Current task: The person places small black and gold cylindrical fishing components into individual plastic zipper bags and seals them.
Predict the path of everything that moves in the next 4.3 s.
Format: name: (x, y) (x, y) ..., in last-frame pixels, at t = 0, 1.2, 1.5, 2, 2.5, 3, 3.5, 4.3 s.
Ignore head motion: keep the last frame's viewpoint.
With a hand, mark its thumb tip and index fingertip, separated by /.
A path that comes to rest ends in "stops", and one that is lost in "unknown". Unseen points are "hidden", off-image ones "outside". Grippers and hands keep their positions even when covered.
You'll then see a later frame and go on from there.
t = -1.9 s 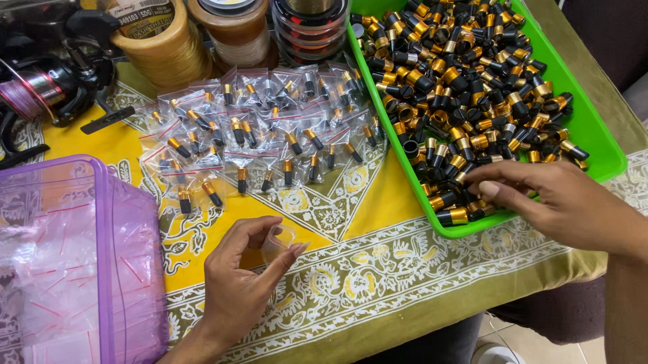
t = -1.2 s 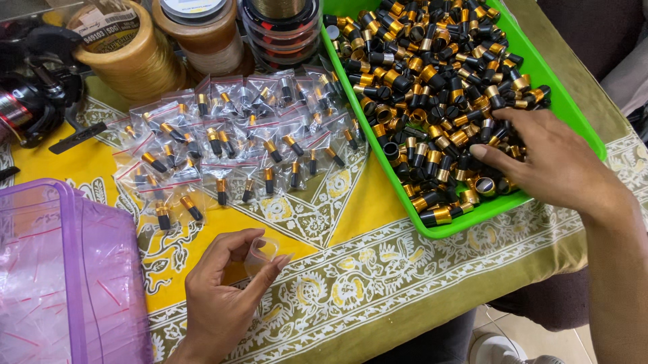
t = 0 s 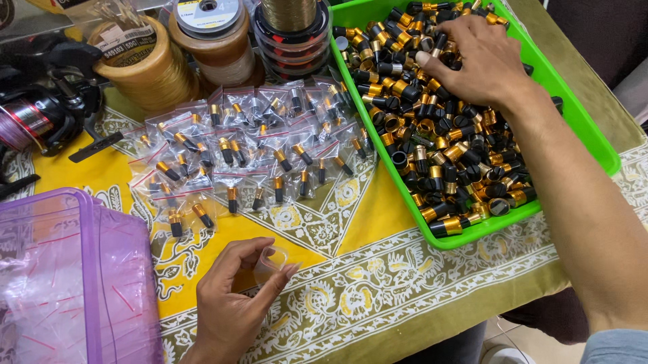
small clear zipper bag: (269, 265) (270, 266) (270, 265) (267, 266) (265, 264) (249, 257) (243, 265) (269, 236)
black and gold cylindrical component: hidden hidden hidden hidden (393, 83) (262, 231) (244, 270) (272, 241)
left hand: (291, 269)/(271, 243) (291, 270)/(274, 244) (291, 270)/(272, 243) (287, 270)/(270, 241) (288, 269)/(270, 239) (277, 262)/(255, 232) (270, 261)/(255, 234) (255, 256)/(267, 243)
right hand: (421, 59)/(441, 23) (461, 184)/(449, 163) (459, 109)/(456, 98) (435, 106)/(427, 89) (391, 103)/(389, 74) (263, 242)/(264, 216) (257, 269)/(252, 252) (285, 231)/(277, 226)

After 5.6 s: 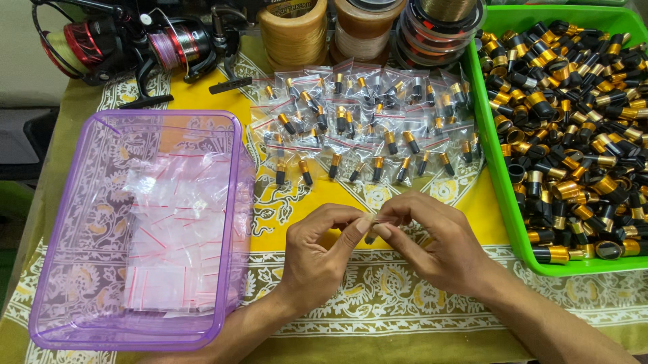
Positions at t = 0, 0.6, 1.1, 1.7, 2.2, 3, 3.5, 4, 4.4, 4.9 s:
small clear zipper bag: (371, 229) (372, 240) (371, 234) (372, 220) (380, 215) (380, 101) hidden hidden hidden hidden
black and gold cylindrical component: (372, 235) (373, 247) (370, 240) (372, 223) (379, 218) hidden hidden hidden hidden hidden
left hand: (367, 223)/(372, 221) (369, 228)/(372, 230) (357, 222)/(363, 226) (374, 231)/(374, 221) (381, 239)/(379, 223) (382, 253)/(380, 253) (392, 277)/(384, 272) (395, 347)/(380, 333) (144, 300)/(203, 269) (135, 231)/(150, 235)
right hand: (380, 230)/(379, 222) (377, 234)/(378, 232) (386, 229)/(390, 231) (389, 219)/(395, 225) (395, 208)/(387, 204) (375, 104)/(384, 98) (359, 183)/(364, 157) (350, 209)/(350, 185) (327, 253)/(326, 245) (326, 260)/(327, 250)

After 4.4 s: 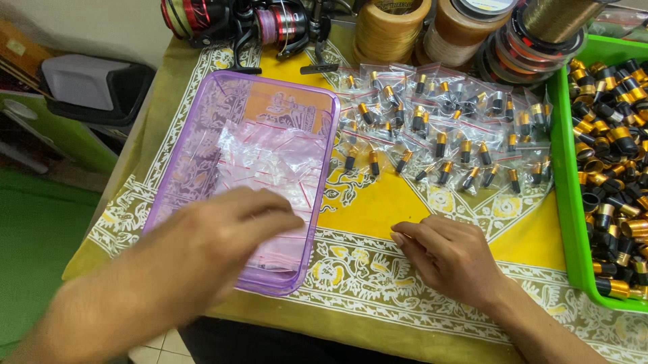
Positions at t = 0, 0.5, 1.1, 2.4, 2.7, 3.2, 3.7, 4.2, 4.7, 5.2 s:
small clear zipper bag: hidden hidden (456, 289) (456, 205) (462, 218) (456, 204) (460, 221) (451, 220) (451, 219) (445, 219)
left hand: (247, 242)/(304, 225) (222, 184)/(233, 190) (428, 288)/(426, 288) (444, 212)/(448, 225) (452, 218)/(451, 240) (442, 208)/(456, 224) (453, 220)/(465, 229) (448, 216)/(464, 222) (448, 213)/(462, 231) (441, 205)/(460, 230)
right hand: (396, 239)/(395, 232) (394, 246)/(394, 237) (446, 238)/(420, 222) (476, 197)/(456, 200) (473, 202)/(467, 215) (464, 215)/(468, 214) (449, 236)/(438, 242) (553, 178)/(552, 165) (626, 163)/(643, 150) outside

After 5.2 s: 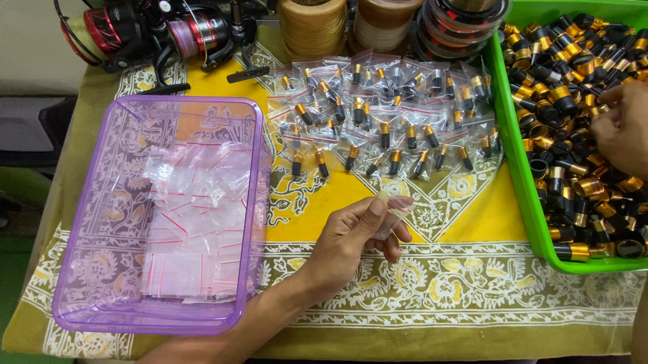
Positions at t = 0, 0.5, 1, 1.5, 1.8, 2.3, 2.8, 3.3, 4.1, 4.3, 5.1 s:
small clear zipper bag: (391, 216) (396, 213) (394, 213) (394, 213) (402, 213) (402, 225) (402, 229) (402, 232) (397, 202) (370, 187) (331, 128)
black and gold cylindrical component: hidden (491, 152) (396, 207) (396, 212) (400, 226) (400, 234) (402, 237) (403, 238) (396, 206) (374, 192) (330, 129)
left hand: (382, 203)/(409, 224) (383, 202)/(417, 208) (382, 203)/(412, 210) (404, 222)/(419, 204) (403, 217)/(402, 203) (397, 215)/(402, 210) (398, 220)/(403, 215) (393, 215)/(396, 216) (404, 255)/(394, 273) (438, 295)/(394, 303) (435, 295)/(396, 301)
right hand: (599, 120)/(602, 100) (496, 158)/(488, 136) (422, 202)/(411, 197) (421, 208)/(416, 201) (420, 216)/(419, 197) (415, 224)/(416, 205) (406, 224)/(407, 223) (414, 222)/(421, 226) (410, 189)/(408, 183) (382, 170)/(380, 167) (333, 144)/(336, 131)

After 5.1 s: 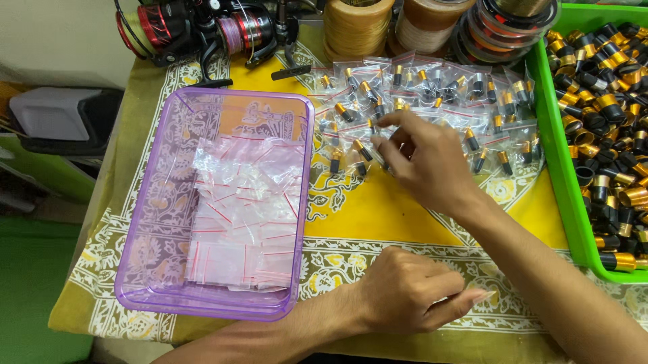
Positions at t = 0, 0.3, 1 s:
small clear zipper bag: (374, 125) (370, 131) (363, 144)
black and gold cylindrical component: (373, 126) (370, 133) (365, 147)
left hand: (482, 293)/(439, 298) (482, 293)/(439, 298) (482, 363)/(442, 350)
right hand: (375, 141)/(378, 128) (358, 165)/(359, 146) (389, 236)/(390, 222)

